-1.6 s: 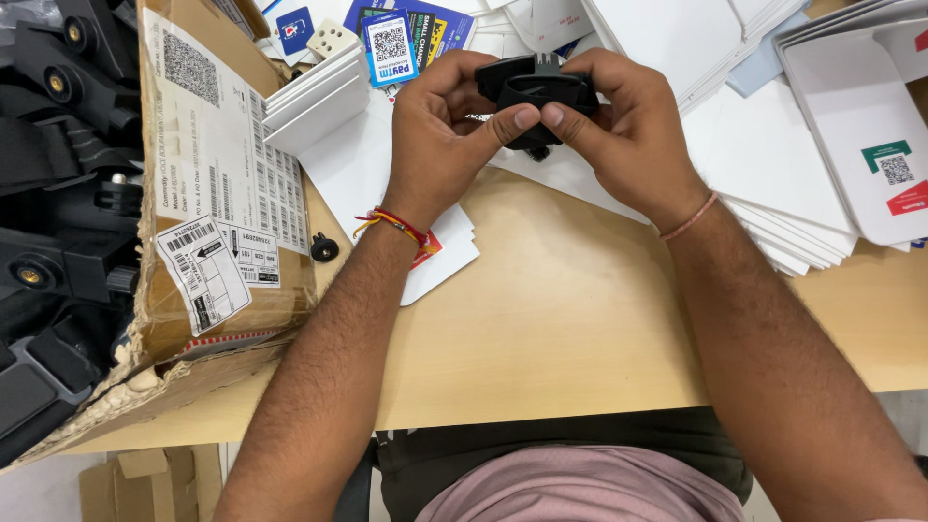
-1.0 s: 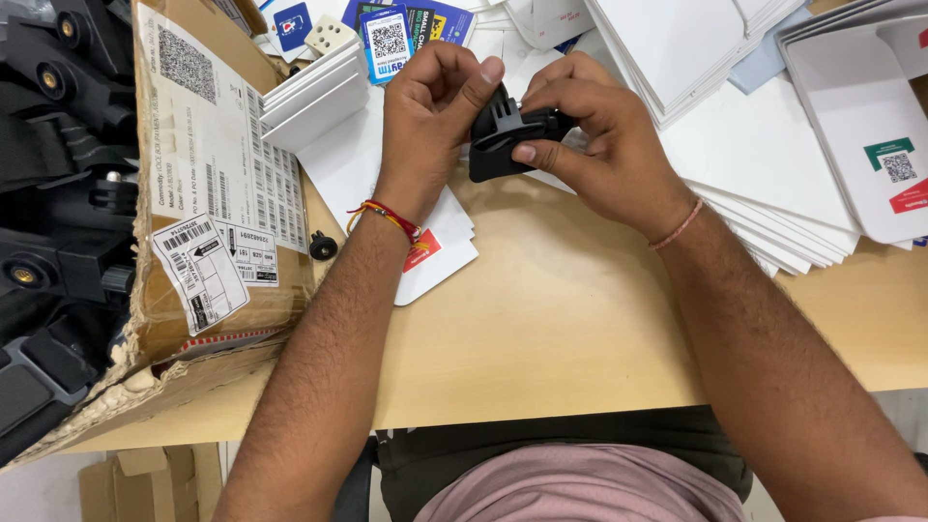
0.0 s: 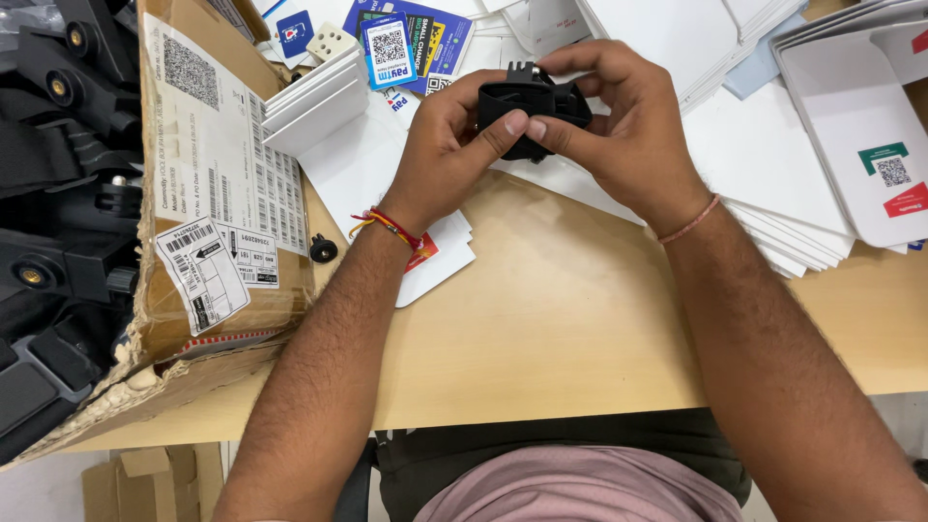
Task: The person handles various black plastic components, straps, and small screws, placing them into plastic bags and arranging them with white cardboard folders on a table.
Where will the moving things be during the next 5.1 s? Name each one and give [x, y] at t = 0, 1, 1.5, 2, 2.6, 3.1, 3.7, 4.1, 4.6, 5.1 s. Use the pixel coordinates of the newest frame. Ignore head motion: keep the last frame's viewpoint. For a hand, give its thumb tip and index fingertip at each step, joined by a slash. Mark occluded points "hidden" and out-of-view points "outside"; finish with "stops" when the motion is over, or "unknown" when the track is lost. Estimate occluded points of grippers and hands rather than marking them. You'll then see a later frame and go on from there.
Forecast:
black plastic phone clamp mount: [531, 110] [404, 96] hidden hidden hidden hidden hidden hidden hidden hidden
small black tripod adapter: [536, 155] [536, 155] [536, 155] [533, 152] [527, 149] [531, 103] [527, 64] [347, 104] [60, 123] [60, 123]
left hand: [522, 119]/[528, 91] [518, 126]/[509, 91] [504, 142]/[513, 128] [507, 125]/[500, 99] [475, 94]/[480, 85] [505, 109]/[495, 83] [520, 108]/[505, 46] [521, 136]/[509, 99] [521, 147]/[517, 140] [520, 158]/[522, 147]
right hand: [533, 130]/[548, 72] [420, 110]/[453, 57] unknown

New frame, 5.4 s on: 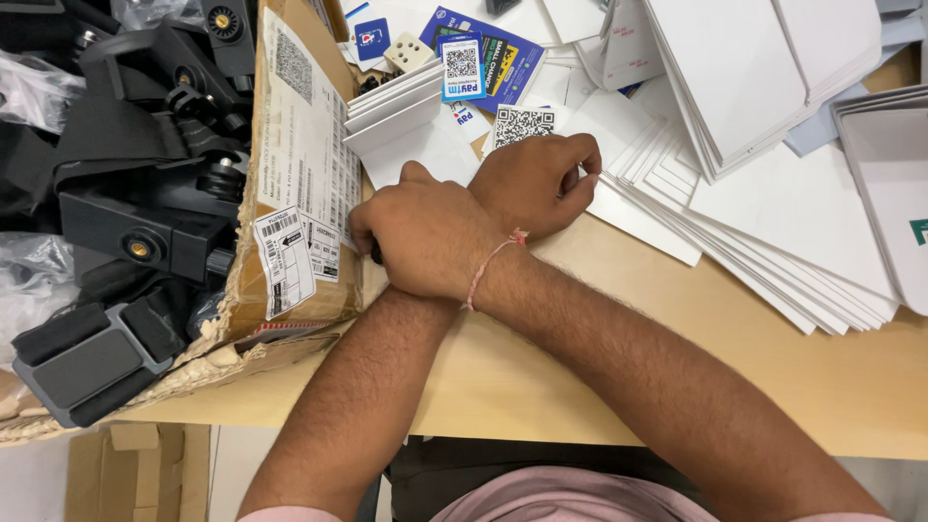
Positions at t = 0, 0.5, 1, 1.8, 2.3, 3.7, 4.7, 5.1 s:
small black tripod adapter: [377, 251] [466, 162] [607, 96] [589, 113] [589, 123] hidden hidden hidden
small dark grey plastic piece: [502, 6] [502, 6] [502, 6] hidden hidden hidden [514, 21] [559, 21]
left hand: [587, 186]/[588, 176] [585, 189]/[586, 171] [570, 111]/[580, 99] [589, 122]/[579, 109] [595, 130]/[582, 121] [510, 69]/[522, 94] [529, 75]/[537, 99] [535, 83]/[521, 65]
right hand: [390, 252]/[372, 249] [483, 177]/[475, 152] [627, 98]/[611, 82] [604, 128]/[601, 102] [613, 114]/[596, 140] unknown

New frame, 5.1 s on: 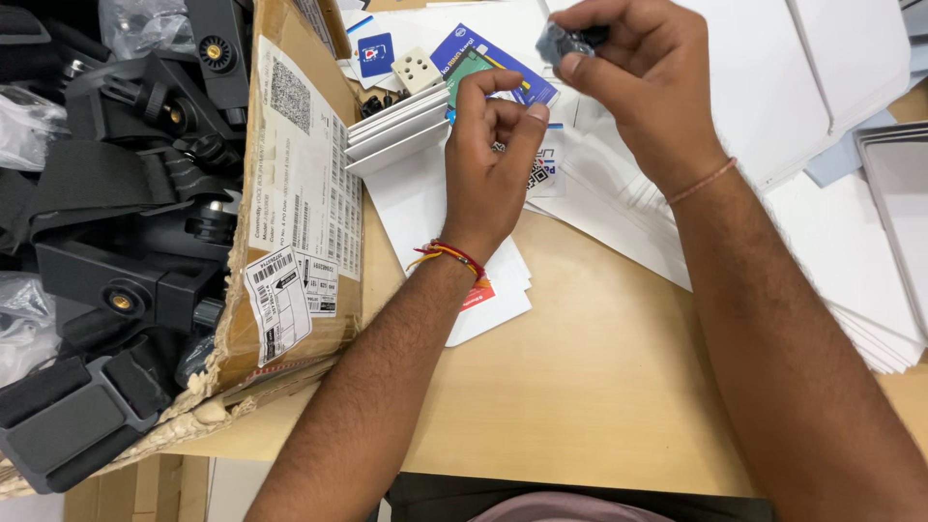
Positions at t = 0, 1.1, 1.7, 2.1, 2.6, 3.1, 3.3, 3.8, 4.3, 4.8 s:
white socket adapter cube: [416, 71] [416, 71] [416, 71] [428, 56] [270, 29] [137, 99] [62, 101] stops
stack of white folded QR stands: [419, 191] [419, 191] [419, 191] [419, 191] [419, 191] [419, 191] [419, 191] [419, 191] [458, 255] [456, 240]
left hand: [538, 109]/[523, 89] [552, 128]/[544, 123] [560, 160]/[548, 157] [569, 183]/[553, 185] [573, 172]/[557, 155] [571, 177]/[565, 165] [570, 182]/[564, 171] [538, 130]/[527, 116] [469, 88]/[453, 84] [511, 72]/[500, 74]
right hand: [569, 71]/[560, 36] [114, 72]/[17, 50] [462, 80]/[416, 16] [466, 78]/[418, 33] [308, 67]/[330, 20] [238, 183]/[139, 122] [194, 171]/[54, 83] [366, 122]/[324, 32] [492, 215]/[500, 142] [513, 199]/[541, 127]

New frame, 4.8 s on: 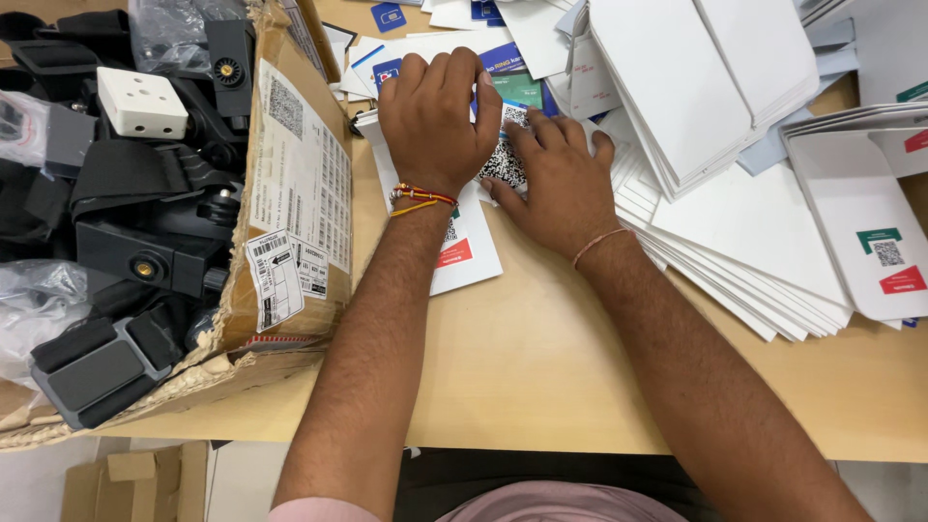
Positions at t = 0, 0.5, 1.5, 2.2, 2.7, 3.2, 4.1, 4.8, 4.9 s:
large cardboard box of straps and mounts: [174, 232] [174, 232] [94, 264] [160, 206] [158, 176] [217, 177] stops
stack of white folded QR stands: [442, 218] [402, 173] [402, 173] [418, 160] [414, 171] [410, 165] [438, 111] [451, 79] [458, 85]
white L-shaped QR stand: hidden hidden hidden [431, 164] [484, 169] [471, 156] [500, 103] [511, 104] [514, 113]
fanned pile of flat white sheets: [754, 235] [754, 235] [754, 235] [754, 235] [754, 235] [754, 235] [704, 157] [727, 138] [720, 148]
left hand: [483, 76]/[474, 78] [445, 290]/[424, 260] [257, 340]/[218, 328] [264, 331]/[226, 328] [263, 314]/[222, 314] [500, 281]/[406, 175] [586, 211]/[556, 126] [565, 227]/[561, 146] [558, 231]/[558, 169]
right hand: [491, 187]/[513, 126] [401, 293]/[403, 194] [308, 194]/[272, 73] [425, 220]/[402, 121] [457, 281]/[466, 195] [519, 272]/[525, 192] [622, 225]/[654, 131] [632, 181]/[654, 126] [594, 200]/[603, 142]

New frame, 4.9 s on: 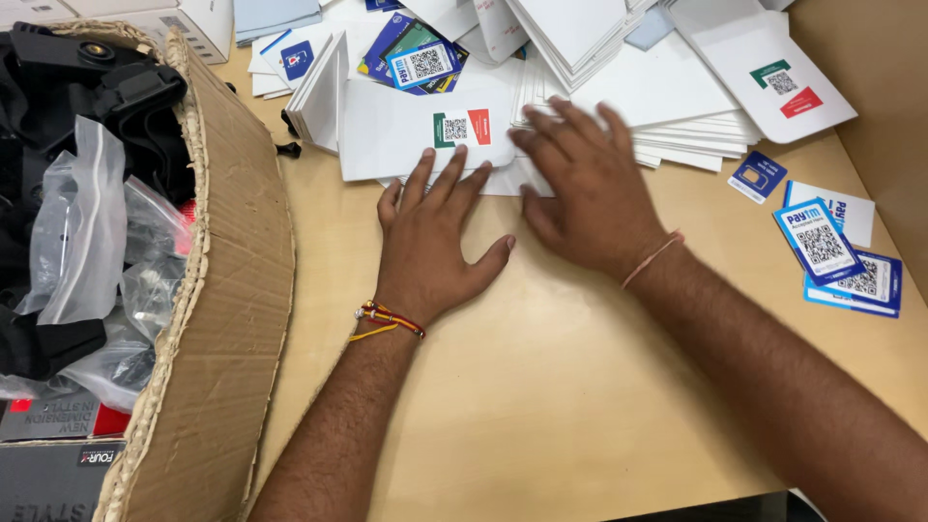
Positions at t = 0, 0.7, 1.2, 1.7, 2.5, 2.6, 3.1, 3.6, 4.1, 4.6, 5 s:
white L-shaped QR stand: [420, 128] [433, 162] [395, 273] [389, 288] [401, 280] [399, 278] [385, 276] [393, 276] [384, 269] [386, 273] [396, 285]
white L-shaped QR stand: hidden hidden [396, 144] [396, 144] [442, 164] [440, 165] [440, 175] [449, 209] [389, 257] [390, 265] [399, 281]
left hand: [506, 240]/[487, 173] [370, 191]/[343, 155] [330, 193]/[336, 211] [342, 215]/[388, 177] [348, 209]/[380, 184] [344, 207]/[374, 183] [326, 203]/[352, 182] [332, 200]/[360, 182] [298, 183]/[377, 176] [343, 202]/[381, 178] [338, 214]/[369, 193]
right hand: [534, 195]/[525, 132] [503, 237]/[493, 167] [484, 327]/[437, 281] [475, 363]/[423, 282] [483, 249]/[479, 188] [491, 249]/[480, 180] [507, 238]/[486, 198] [536, 300]/[497, 261] [474, 395]/[430, 281] [471, 412]/[408, 271] [465, 293]/[439, 228]

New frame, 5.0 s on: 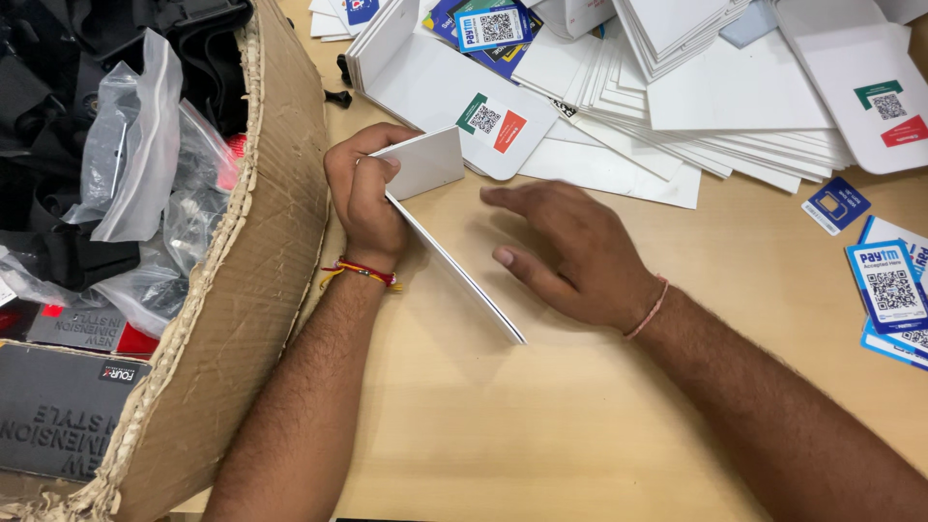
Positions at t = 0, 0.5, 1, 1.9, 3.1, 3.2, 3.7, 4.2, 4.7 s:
white L-shaped QR stand: [452, 99] [474, 119] [502, 135] [542, 149] [432, 226] [430, 229] [427, 235] stops
white L-shaped QR stand: hidden hidden hidden [447, 93] [447, 93] [447, 93] [447, 93] [447, 93] [475, 113]
left hand: [385, 164]/[419, 148] [384, 165]/[415, 149] [377, 162]/[407, 148] [365, 154]/[396, 133] [367, 136]/[412, 129] [371, 142]/[414, 130] [376, 146]/[409, 132] stops
right hand: [503, 264]/[486, 193] [509, 239]/[509, 165] [515, 240]/[544, 149] [579, 227]/[583, 132] [506, 371]/[453, 239] [503, 374]/[450, 241] [494, 361]/[448, 231] [499, 226]/[500, 152] [506, 234]/[507, 182]

